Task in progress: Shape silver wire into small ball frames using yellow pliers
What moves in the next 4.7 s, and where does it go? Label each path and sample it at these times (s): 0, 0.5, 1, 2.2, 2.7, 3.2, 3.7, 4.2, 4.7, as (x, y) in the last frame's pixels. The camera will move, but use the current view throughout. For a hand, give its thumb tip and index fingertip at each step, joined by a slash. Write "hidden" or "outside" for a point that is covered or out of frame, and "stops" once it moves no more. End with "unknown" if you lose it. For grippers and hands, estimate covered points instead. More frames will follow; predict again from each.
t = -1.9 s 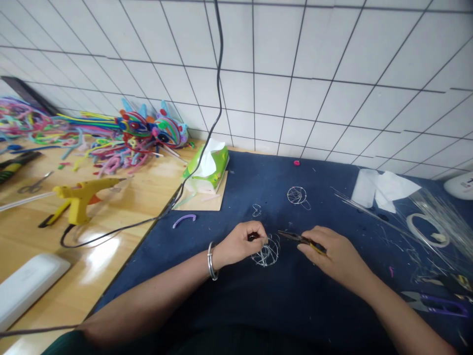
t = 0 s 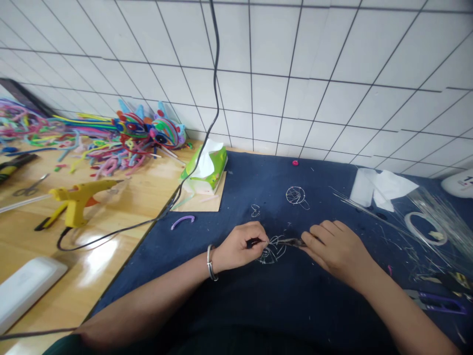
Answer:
left hand: (264, 244)/(268, 246) (262, 245)/(270, 246) (262, 245)/(269, 247) (263, 238)/(263, 243) (262, 241)/(263, 246) (263, 240)/(265, 243) (265, 239)/(266, 241) (266, 236)/(266, 241) (266, 235)/(265, 241)
right hand: (308, 246)/(305, 239) (306, 249)/(303, 249) (299, 252)/(299, 250) (291, 247)/(294, 250) (292, 250)/(295, 253) (293, 248)/(294, 247) (292, 247)/(293, 245) (295, 246)/(296, 244) (295, 247)/(295, 240)

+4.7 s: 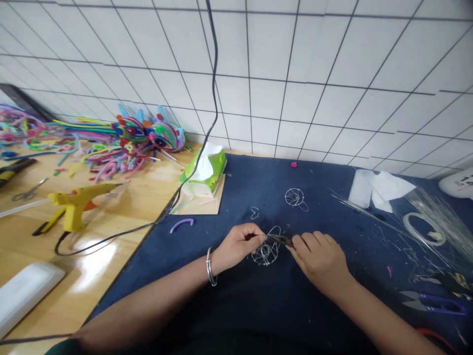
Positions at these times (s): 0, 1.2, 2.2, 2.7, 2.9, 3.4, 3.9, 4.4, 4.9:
left hand: (265, 237)/(264, 243) (264, 239)/(263, 245) (258, 241)/(261, 245) (258, 242)/(262, 246) (258, 243)/(261, 247) (256, 241)/(260, 246) (259, 243)/(262, 250) stops

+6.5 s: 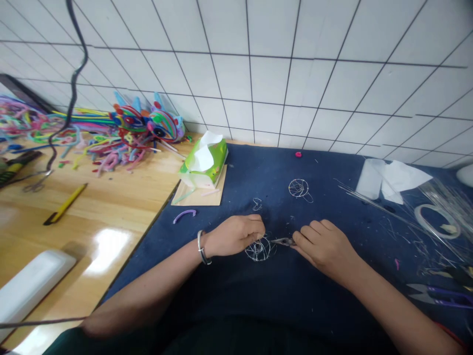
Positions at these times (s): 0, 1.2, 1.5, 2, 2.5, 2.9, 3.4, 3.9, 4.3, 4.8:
yellow-handled pliers: (289, 242) (290, 240) (296, 232) (291, 236) (290, 237) (292, 237) (293, 238) (292, 235) stops
silver wire ball frame: (259, 248) (261, 246) (261, 239) (266, 241) stops
left hand: (260, 234)/(260, 242) (265, 229)/(264, 237) (257, 227)/(260, 232) (257, 233)/(262, 238) (258, 234)/(264, 239) (257, 234)/(264, 238) (257, 233)/(263, 237) (262, 230)/(267, 234) stops
right hand: (299, 242)/(297, 239) (298, 242)/(298, 237) (301, 236)/(303, 231) (295, 242)/(296, 235) (294, 242)/(297, 236) (294, 245)/(295, 239) (296, 244)/(296, 237) (298, 242)/(298, 233) (302, 240)/(301, 231) (303, 240)/(302, 229)

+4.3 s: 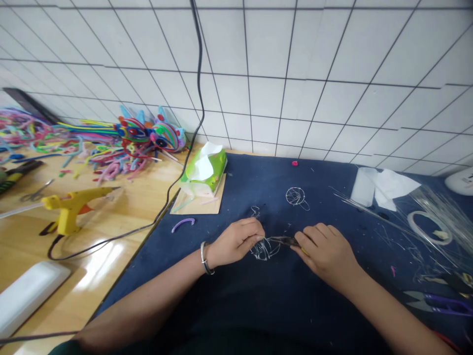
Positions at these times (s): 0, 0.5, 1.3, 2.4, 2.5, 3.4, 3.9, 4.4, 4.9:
left hand: (261, 237)/(264, 241) (261, 238)/(263, 241) (258, 240)/(263, 245) (261, 232)/(263, 239) (262, 232)/(266, 238) (265, 239)/(260, 242) (265, 236)/(260, 238) (263, 233)/(257, 235) (265, 235)/(261, 237)

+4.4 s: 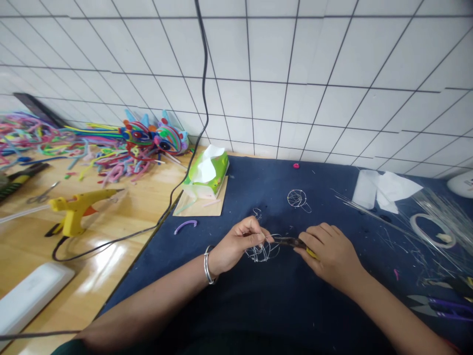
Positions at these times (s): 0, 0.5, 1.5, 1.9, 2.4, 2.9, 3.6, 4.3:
silver wire ball frame: (261, 249) (261, 251) (265, 254) (267, 253) (272, 246) stops
right hand: (302, 247)/(303, 241) (294, 252)/(295, 241) stops

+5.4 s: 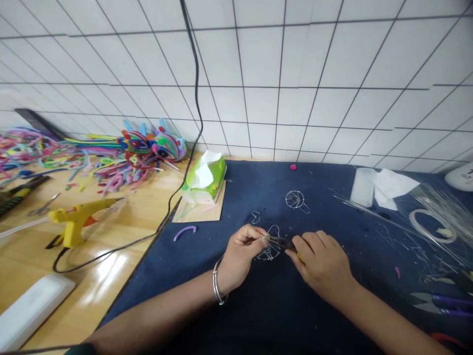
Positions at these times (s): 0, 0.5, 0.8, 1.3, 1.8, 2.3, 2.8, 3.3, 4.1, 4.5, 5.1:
yellow-handled pliers: (287, 244) (287, 244) (286, 244) (284, 240) (285, 240) (294, 239) (295, 235) (278, 222) (257, 211) (269, 214) (281, 231)
silver wire ball frame: (268, 246) (269, 246) (270, 238) (268, 231) (268, 232) (266, 240) (256, 232) (238, 213) stops
left hand: (267, 241)/(263, 242) (268, 242)/(264, 242) (266, 239)/(262, 242) (264, 237)/(261, 241) (265, 237)/(261, 241) (266, 236)/(261, 238) (254, 226)/(251, 228) (234, 209)/(230, 210) stops
right hand: (293, 251)/(295, 243) (294, 252)/(296, 243) (292, 254)/(295, 244) (291, 250)/(293, 242) (292, 250)/(294, 243) (293, 247)/(294, 240) (294, 241)/(293, 237) (276, 227)/(284, 224) (270, 210)/(268, 212) (270, 220)/(279, 217) (284, 236)/(287, 231)

